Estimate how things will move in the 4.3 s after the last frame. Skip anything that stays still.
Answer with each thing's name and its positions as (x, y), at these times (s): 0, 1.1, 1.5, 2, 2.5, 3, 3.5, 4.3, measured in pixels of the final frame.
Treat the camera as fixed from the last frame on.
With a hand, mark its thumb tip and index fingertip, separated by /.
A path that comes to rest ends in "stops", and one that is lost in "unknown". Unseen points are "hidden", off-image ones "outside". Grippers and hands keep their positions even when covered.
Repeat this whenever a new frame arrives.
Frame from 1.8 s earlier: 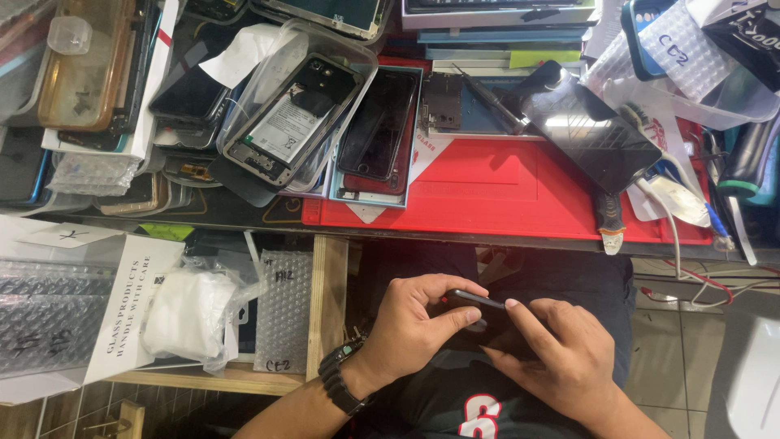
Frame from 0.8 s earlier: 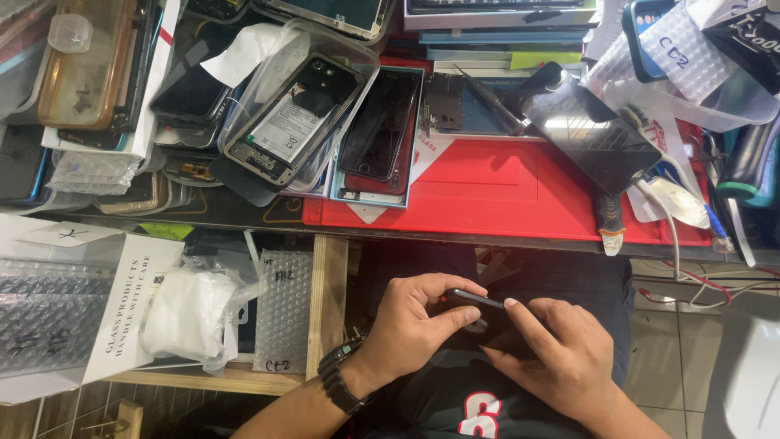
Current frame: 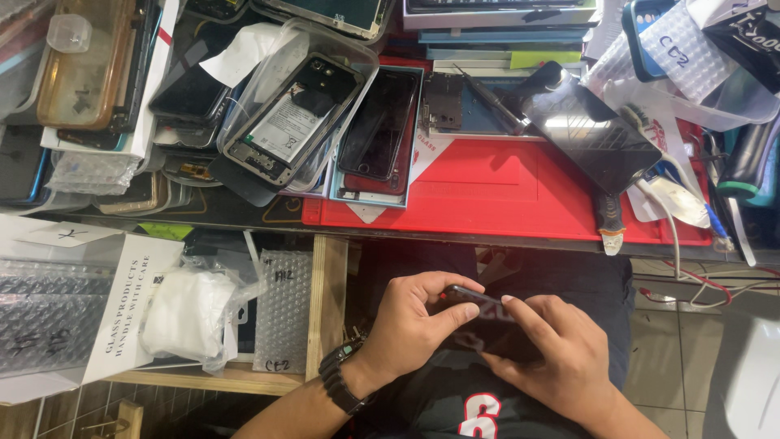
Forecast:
black Samsung smartphone: (502, 321) (492, 337) (492, 337) (487, 334) (500, 349) (488, 359) (489, 365) (483, 353)
left hand: (474, 311)/(482, 293) (469, 343)/(467, 320) (471, 341)/(470, 326) (438, 322)/(451, 311) (468, 377)/(480, 348) (457, 381)/(470, 354) (464, 378)/(468, 357) (436, 367)/(458, 336)
right hand: (492, 348)/(507, 297) (529, 354)/(521, 336) (526, 351)/(520, 334) (540, 347)/(525, 333) (571, 352)/(538, 316) (537, 379)/(525, 353) (528, 382)/(523, 361) (531, 371)/(521, 346)

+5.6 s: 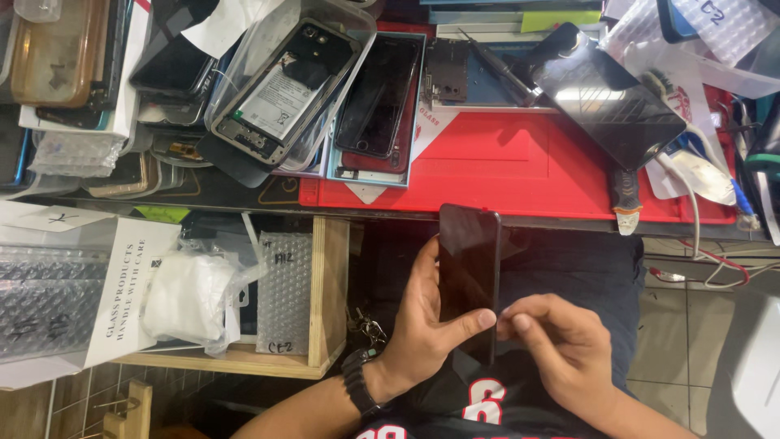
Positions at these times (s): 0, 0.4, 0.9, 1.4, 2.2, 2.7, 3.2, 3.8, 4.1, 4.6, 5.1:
black Samsung smartphone: (469, 280) (476, 299) (480, 295) (482, 296) (487, 291) (487, 289) (488, 290) stops
left hand: (494, 316)/(458, 229) (499, 341)/(456, 226) (502, 340)/(458, 227) (503, 342)/(461, 230) (508, 341)/(462, 229) (507, 340)/(459, 227) (508, 341)/(459, 228) (509, 338)/(468, 229) stops
right hand: (525, 323)/(515, 324) (525, 322)/(514, 303) (516, 314)/(510, 313) (519, 315)/(511, 316) (520, 313)/(515, 313) stops

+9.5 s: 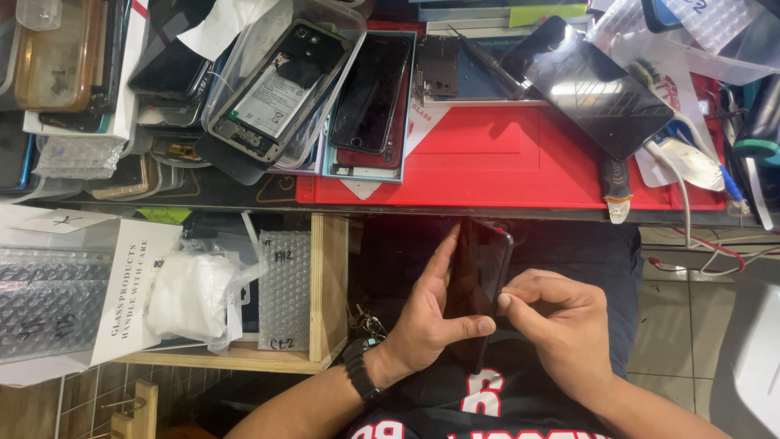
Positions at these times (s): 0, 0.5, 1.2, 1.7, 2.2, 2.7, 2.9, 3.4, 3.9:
black Samsung smartphone: (478, 291) (478, 292) (477, 287) (486, 300) (483, 303) (475, 316) (475, 316) (469, 310) (489, 310)
left hand: (494, 327)/(469, 222) (494, 327)/(469, 222) (502, 327)/(456, 223) (477, 285)/(476, 241) (481, 317)/(488, 284) (478, 327)/(481, 303) (473, 324)/(474, 303) (469, 319)/(465, 293) (464, 314)/(460, 296)
right hand: (505, 301)/(504, 306) (505, 301)/(503, 307) (511, 298)/(505, 299) (514, 301)/(512, 283) (511, 315)/(517, 299) (493, 325)/(501, 303) (484, 332)/(491, 298) (490, 329)/(475, 306) (514, 325)/(510, 281)

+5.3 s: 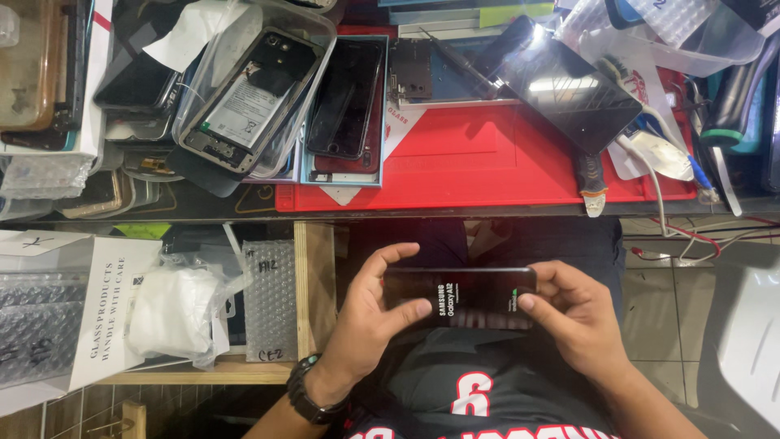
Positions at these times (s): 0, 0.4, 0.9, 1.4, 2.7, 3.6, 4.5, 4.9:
black Samsung smartphone: (461, 298) (472, 300) (471, 299) (483, 280) (463, 241) (457, 264) (452, 259) (453, 265)
left hand: (430, 308)/(420, 251) (432, 346)/(418, 254) (434, 338)/(421, 273) (448, 287)/(440, 224) (460, 247)/(430, 190) (447, 249)/(433, 185) (446, 268)/(431, 175) (447, 302)/(438, 186)
right hand: (524, 297)/(517, 276) (537, 290)/(516, 261) (540, 282)/(507, 270) (484, 341)/(483, 272) (466, 281)/(473, 233) (462, 308)/(478, 242) (457, 334)/(464, 239) (461, 332)/(462, 241)

